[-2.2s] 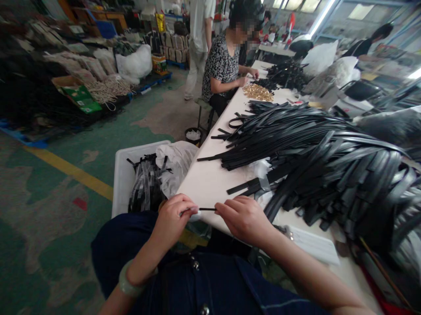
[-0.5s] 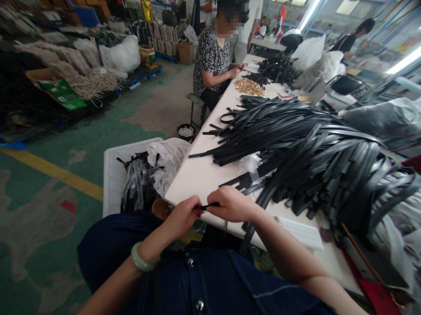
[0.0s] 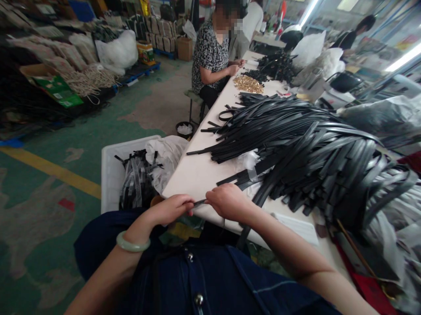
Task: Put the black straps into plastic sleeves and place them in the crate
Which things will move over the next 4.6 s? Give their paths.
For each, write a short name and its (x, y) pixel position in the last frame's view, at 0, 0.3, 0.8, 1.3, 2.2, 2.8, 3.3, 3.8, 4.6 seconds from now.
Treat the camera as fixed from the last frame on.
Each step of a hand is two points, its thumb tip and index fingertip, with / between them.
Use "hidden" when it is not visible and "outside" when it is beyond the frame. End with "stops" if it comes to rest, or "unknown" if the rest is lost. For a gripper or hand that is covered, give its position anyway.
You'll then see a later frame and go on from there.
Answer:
black strap: (203, 202) (209, 199) (209, 195) (203, 210) (208, 196) (207, 194) (217, 191) (218, 185) (237, 178)
clear plastic sleeve: (195, 205) (196, 204) (176, 232) (179, 222) (181, 216) (185, 211) (183, 212) (188, 194) (196, 185)
left hand: (198, 208)/(197, 211) (198, 204)/(196, 216) (200, 210)/(201, 216) (214, 201)/(206, 203) (219, 188)/(210, 192) (216, 186)/(207, 190) (204, 200)/(196, 203) (195, 188)/(196, 191) (197, 179)/(201, 178)
right hand: (205, 203)/(211, 203) (217, 197)/(222, 198) (231, 184)/(224, 185) (226, 198)/(215, 194) (233, 183)/(222, 179) (229, 191)/(221, 185) (231, 178)/(219, 181) (232, 166)/(215, 173) (222, 176)/(226, 179)

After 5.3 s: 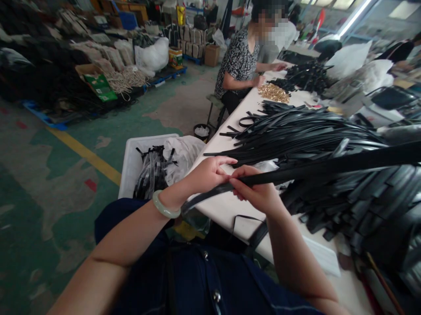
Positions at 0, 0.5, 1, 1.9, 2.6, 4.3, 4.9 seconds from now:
black strap: (253, 179) (227, 182) (219, 186) (197, 192) (205, 207) hidden hidden
clear plastic sleeve: (197, 200) (200, 196) (203, 201) (193, 191) (215, 228) hidden hidden
clear plastic sleeve: hidden hidden hidden hidden hidden (268, 175) (237, 191)
left hand: (233, 180)/(237, 165) (226, 175)/(228, 158) (230, 173)/(228, 157) (183, 196)/(177, 194) (208, 216)/(204, 208) (177, 189)/(178, 187) (224, 201)/(226, 204)
right hand: (235, 182)/(235, 181) (237, 174)/(231, 160) (229, 176)/(222, 168) (201, 194)/(208, 204) (202, 210)/(209, 219) (267, 189)/(268, 192) (233, 200)/(227, 207)

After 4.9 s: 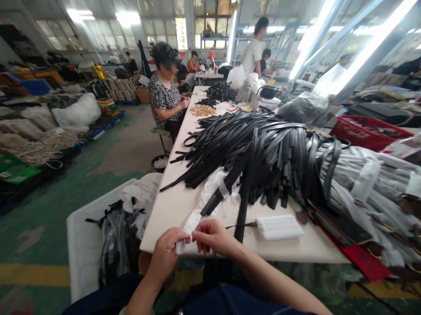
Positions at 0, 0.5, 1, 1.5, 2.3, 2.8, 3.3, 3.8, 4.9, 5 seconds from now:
clear plastic sleeve: (195, 219) (137, 261) (118, 286) (152, 260) (137, 273) (132, 276) (161, 263) (172, 254) (177, 249) (180, 244)
black strap: hidden hidden hidden hidden (203, 213) (179, 233) (200, 220) (188, 238) stops
right hand: (191, 232)/(192, 242) (192, 228)/(187, 210) (197, 227)/(192, 215) (247, 224)/(250, 230) (204, 211)/(202, 212) (186, 227)/(184, 230) (176, 249)/(180, 250) (190, 242)/(194, 238) (189, 235)/(198, 232) (189, 235)/(198, 232)

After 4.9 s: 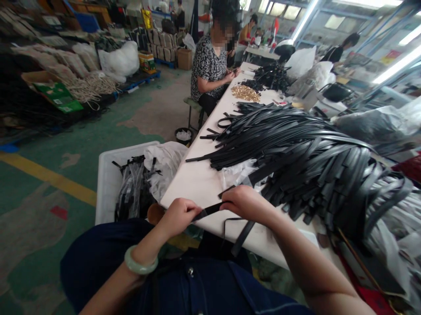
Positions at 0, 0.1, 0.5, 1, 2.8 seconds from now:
clear plastic sleeve: (200, 214) (204, 211) (202, 203) (214, 196) hidden
black strap: (214, 208) (212, 207) (213, 190) (239, 190) hidden
left hand: (206, 207)/(202, 220) (208, 207)/(205, 219) (203, 194)/(202, 205) (164, 207)/(163, 216) (118, 194)/(119, 189)
right hand: (215, 208)/(222, 208) (214, 207)/(222, 208) (210, 194)/(203, 191) (250, 159)/(243, 170) (199, 171)/(196, 170)

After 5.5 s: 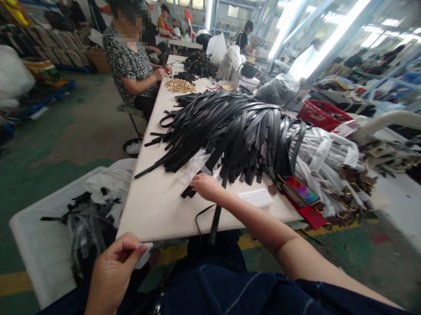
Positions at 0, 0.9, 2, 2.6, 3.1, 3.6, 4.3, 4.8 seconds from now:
clear plastic sleeve: (144, 255) (144, 256) (151, 250) (156, 247) (164, 244) (153, 248) (160, 241) (177, 197)
black strap: hidden (156, 254) (198, 206) (171, 230) (171, 232) (173, 223) (175, 215) (199, 181)
left hand: (147, 244)/(137, 255) (135, 259)/(133, 264) (141, 258)/(150, 262) (155, 242)/(160, 250) (160, 235)/(162, 245) (160, 230)/(163, 239) (161, 224)/(167, 234) (124, 247)/(124, 256)
right hand: (193, 191)/(192, 190) (152, 265)/(158, 263) (154, 257)/(157, 258) (175, 232)/(181, 224) (176, 228)/(180, 221) (176, 218)/(182, 214) (154, 224)/(143, 220) unknown

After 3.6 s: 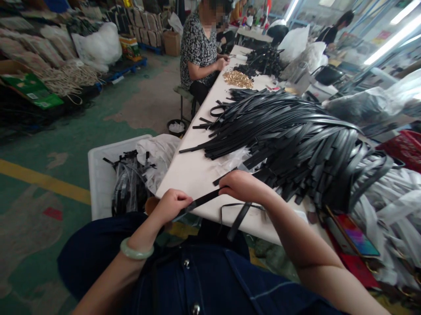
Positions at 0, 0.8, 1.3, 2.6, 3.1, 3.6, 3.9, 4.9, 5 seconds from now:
clear plastic sleeve: (184, 211) (195, 208) (212, 179) (166, 206) (73, 223) (99, 174) hidden hidden hidden
black strap: (205, 199) (213, 193) (238, 173) (177, 194) (83, 219) (100, 166) hidden hidden hidden
left hand: (198, 199)/(196, 208) (206, 194)/(204, 204) (167, 199)/(164, 206) (149, 219)/(151, 230) unknown
right hand: (213, 195)/(218, 195) (202, 192)/(188, 185) unknown

